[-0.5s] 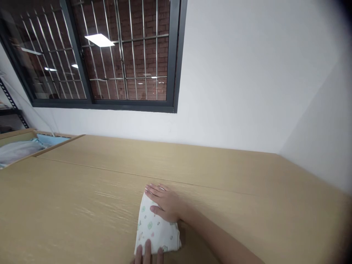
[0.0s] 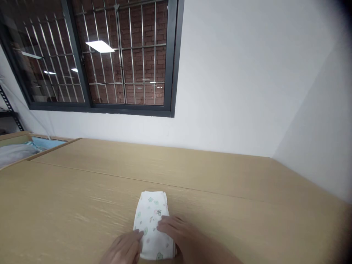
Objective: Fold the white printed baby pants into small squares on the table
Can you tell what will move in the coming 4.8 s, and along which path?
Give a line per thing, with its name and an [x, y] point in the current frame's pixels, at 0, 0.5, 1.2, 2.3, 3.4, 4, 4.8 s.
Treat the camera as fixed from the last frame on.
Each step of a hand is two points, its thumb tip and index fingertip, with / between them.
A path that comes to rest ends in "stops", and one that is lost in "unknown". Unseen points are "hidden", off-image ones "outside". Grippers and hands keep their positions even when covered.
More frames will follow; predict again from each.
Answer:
white printed baby pants: [153, 225] [152, 209] [152, 200] [154, 203] [158, 212] [155, 207] [157, 210]
left hand: [134, 245]/[142, 240] [140, 212]/[138, 216] [149, 205]/[144, 188] [153, 217]/[152, 197] [149, 216]/[146, 208] [164, 246]/[170, 233] [153, 217]/[155, 217]
right hand: outside/[157, 233] [165, 206]/[165, 210] [157, 205]/[155, 188] [161, 219]/[156, 194] [163, 195]/[167, 187] [146, 233]/[133, 223] [168, 192]/[167, 181]

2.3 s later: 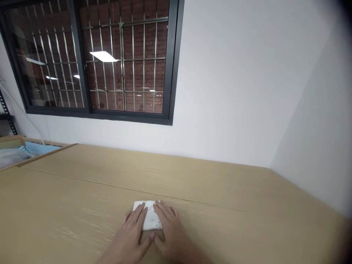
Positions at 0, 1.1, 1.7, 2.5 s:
white printed baby pants: [150, 216] [154, 226] [151, 220] [152, 224]
left hand: [148, 233]/[148, 209] [143, 230]/[141, 221] outside/[166, 251] [148, 233]/[150, 232]
right hand: [157, 235]/[152, 206] [159, 207]/[163, 198] [140, 251]/[126, 239] [165, 204]/[163, 192]

